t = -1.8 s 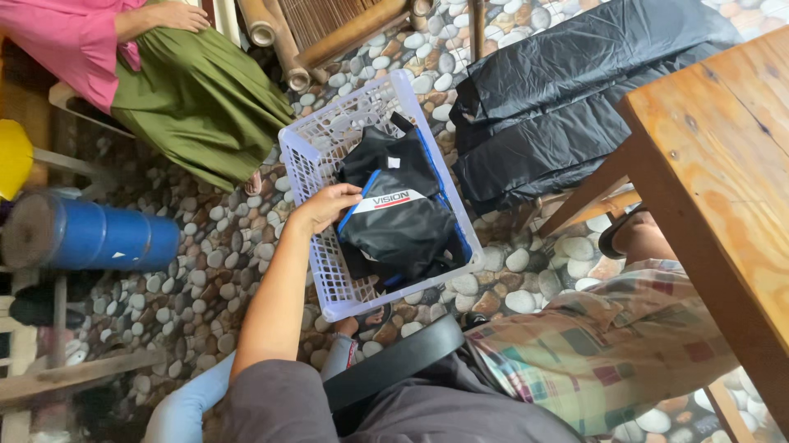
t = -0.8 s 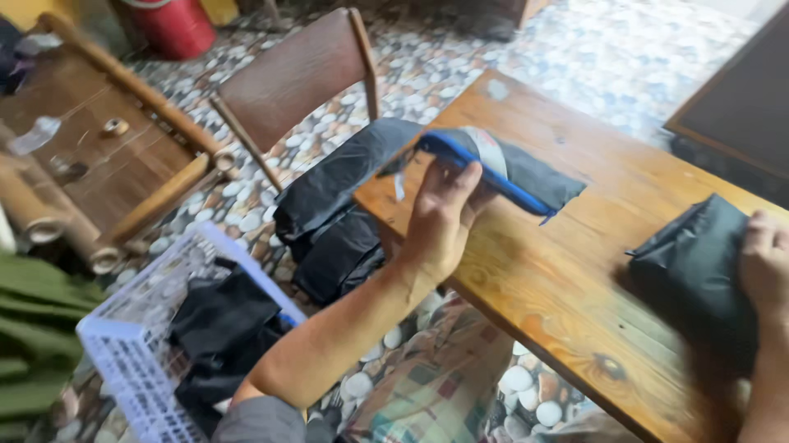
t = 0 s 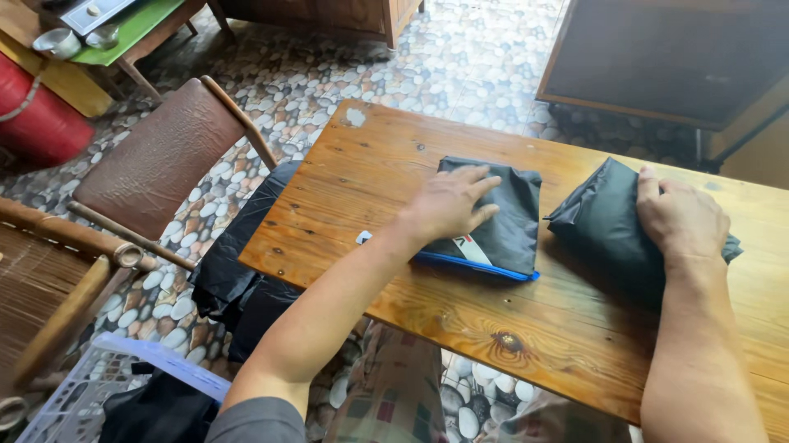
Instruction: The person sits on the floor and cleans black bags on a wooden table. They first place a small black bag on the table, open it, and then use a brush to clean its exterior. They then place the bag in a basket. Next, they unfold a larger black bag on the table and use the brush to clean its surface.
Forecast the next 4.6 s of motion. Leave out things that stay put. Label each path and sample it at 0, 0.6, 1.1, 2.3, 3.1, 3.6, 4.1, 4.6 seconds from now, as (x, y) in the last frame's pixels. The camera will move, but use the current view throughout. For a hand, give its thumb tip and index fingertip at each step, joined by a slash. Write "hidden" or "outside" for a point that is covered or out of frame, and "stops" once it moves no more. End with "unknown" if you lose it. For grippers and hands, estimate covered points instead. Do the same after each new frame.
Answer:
black VISION pouch with blue zipper: (487, 219) (502, 265) (514, 277) (505, 257) (474, 205) (451, 210) (449, 196) (465, 183)
folded black fabric bundle: (623, 228) (638, 226) (562, 244) (581, 245) (637, 254) (641, 261) (632, 244) (621, 229)
left hand: (498, 209)/(500, 178) (512, 186)/(497, 179) (514, 190)/(499, 200) (493, 187)/(476, 193) (567, 205)/(540, 182) (527, 192)/(515, 180) (526, 157)/(521, 152) (539, 143)/(538, 134)
right hand: (647, 168)/(651, 194) (680, 157)/(678, 207) (577, 178)/(594, 216) (601, 171)/(608, 207) (651, 199)/(662, 227) (644, 212)/(670, 223) (637, 208)/(651, 194) (639, 204)/(650, 182)

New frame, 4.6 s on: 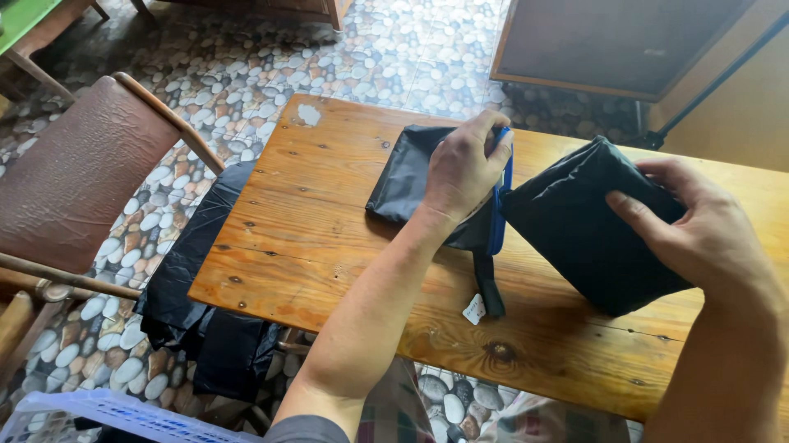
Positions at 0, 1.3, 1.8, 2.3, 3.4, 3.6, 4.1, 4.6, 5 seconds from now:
black VISION pouch with blue zipper: (434, 185) (444, 129) (452, 118) (474, 111) (587, 52) (597, 56) (612, 98) (590, 163) (591, 164)
folded black fabric bundle: (598, 225) (567, 213) (564, 211) (577, 214) (548, 205) (542, 210) (543, 230) (534, 247) hidden
left hand: (508, 138)/(507, 128) (538, 140)/(538, 137) (541, 140)/(538, 143) (551, 148)/(547, 153) (540, 163)/(532, 116) (545, 166)/(527, 118) (542, 202)/(544, 150) (521, 240)/(525, 189) (542, 217)/(549, 155)
right hand: (616, 200)/(623, 175) (571, 195)/(585, 150) (562, 199)/(561, 166) (566, 199)/(571, 161) (595, 162)/(647, 138) (587, 182)/(621, 138) (608, 205)/(601, 162) (575, 249)/(578, 213) (594, 223)/(585, 190)

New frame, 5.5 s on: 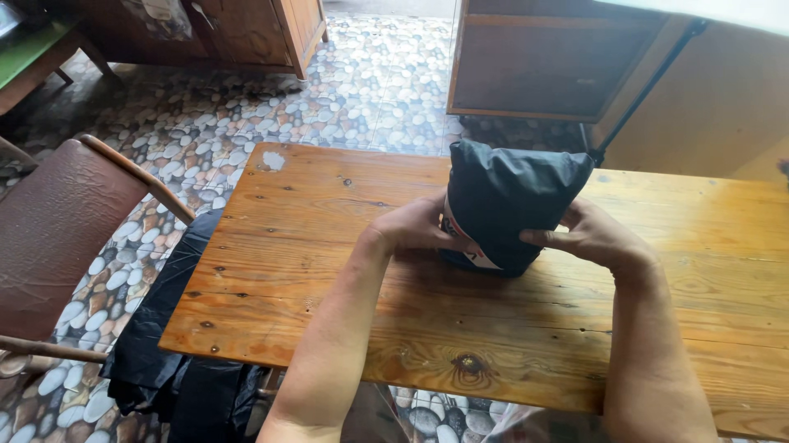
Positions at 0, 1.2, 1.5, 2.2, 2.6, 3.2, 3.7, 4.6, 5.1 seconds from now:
black VISION pouch with blue zipper: (508, 206) (508, 215) (507, 214) (498, 227) (499, 229) (508, 214) (477, 158) (523, 245) (508, 278)
left hand: (478, 253)/(479, 205) (498, 242)/(481, 206) (482, 233)/(478, 193) (483, 240)/(486, 188) (489, 242)/(480, 205) (496, 231)/(482, 201) (460, 175)/(448, 162) (517, 247)/(512, 192) (488, 260)/(485, 246)
right hand: (523, 237)/(520, 209) (531, 224)/(528, 191) (532, 219)/(539, 162) (455, 203)/(474, 178) (460, 208)/(472, 162) (545, 212)/(590, 146) (504, 212)/(521, 180) (542, 243)/(530, 210) (522, 277)/(537, 229)

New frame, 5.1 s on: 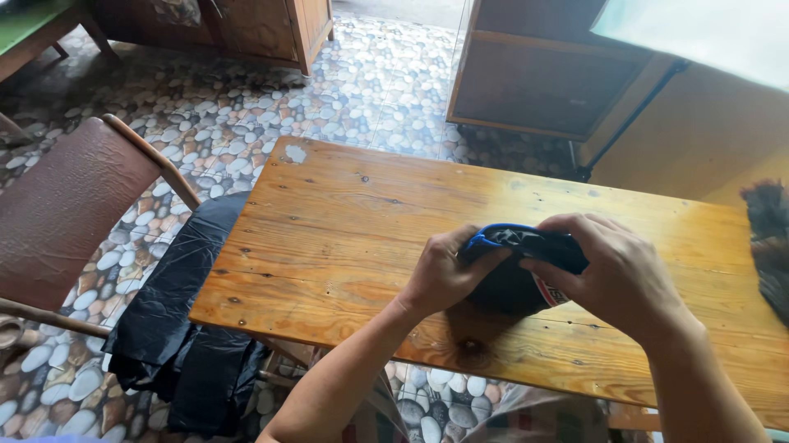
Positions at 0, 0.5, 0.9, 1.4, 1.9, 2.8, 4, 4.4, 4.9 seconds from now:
left hand: (504, 254)/(501, 242) (488, 252)/(483, 209) (487, 255)/(496, 227) (493, 250)/(505, 221) (500, 260)/(493, 244) (498, 260)/(488, 246) (498, 263)/(501, 243) (498, 267)/(505, 252) (499, 271)/(502, 255)
right hand: (530, 270)/(544, 230) (540, 264)/(532, 239) (539, 264)/(525, 244) (531, 269)/(528, 255) (535, 272)/(529, 250) (553, 272)/(550, 262) (549, 267)/(550, 249) stops

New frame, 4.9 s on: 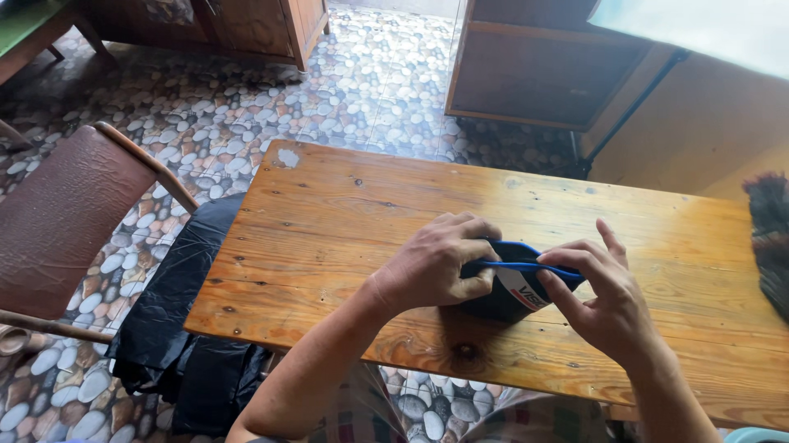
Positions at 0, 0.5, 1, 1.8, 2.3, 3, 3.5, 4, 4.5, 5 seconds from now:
black VISION pouch with blue zipper: (508, 283) (508, 282) (511, 285) (507, 286) (502, 286) (498, 285) (493, 286) stops
left hand: (492, 281)/(496, 264) (490, 281)/(494, 265) (492, 281)/(495, 269) (502, 266)/(503, 246) (503, 267)/(498, 246) (481, 271)/(471, 261) (482, 269)/(473, 256) (475, 259)/(472, 249) stops
right hand: (542, 278)/(543, 263) (529, 283)/(539, 270) (530, 281)/(539, 234) (526, 277)/(526, 264) (514, 275)/(513, 262) (517, 275)/(514, 262) (504, 267)/(505, 258) (504, 267)/(504, 258) (505, 269)/(506, 260) (444, 278)/(434, 253)

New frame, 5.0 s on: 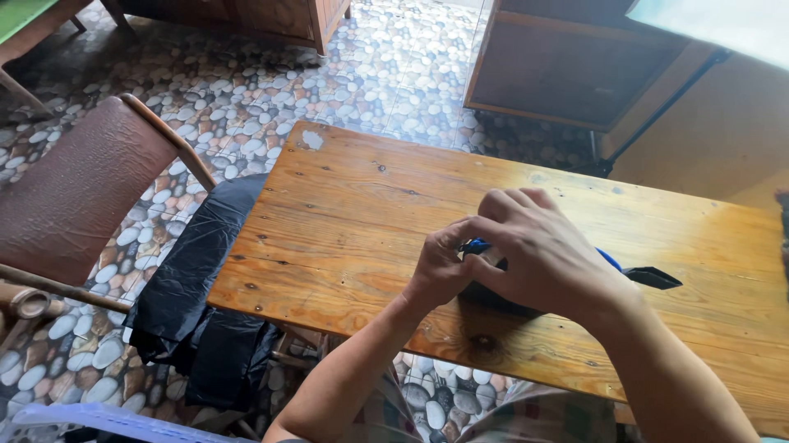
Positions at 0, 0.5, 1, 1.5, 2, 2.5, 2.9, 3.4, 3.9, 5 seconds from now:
black VISION pouch with blue zipper: (518, 283) (517, 287) (521, 282) (532, 274) (522, 274) (517, 274) (512, 268) (540, 271) (548, 277) (539, 283)
left hand: (497, 250)/(499, 237) (493, 255)/(490, 245) (504, 257)/(492, 252) (495, 248)/(489, 250) (503, 249)/(502, 227) (495, 237)/(494, 220) (483, 246)/(485, 234) (541, 282)/(550, 258) (542, 280)/(535, 270) (537, 274)/(550, 231)
right hand: (471, 267)/(462, 241) (463, 262)/(444, 255) (471, 251)/(471, 243) (465, 238)/(468, 221) (501, 236)/(494, 213) (527, 237)/(524, 216) (551, 282)/(562, 254) (556, 286)/(554, 267) (566, 288)/(576, 272) (557, 278)/(565, 271)

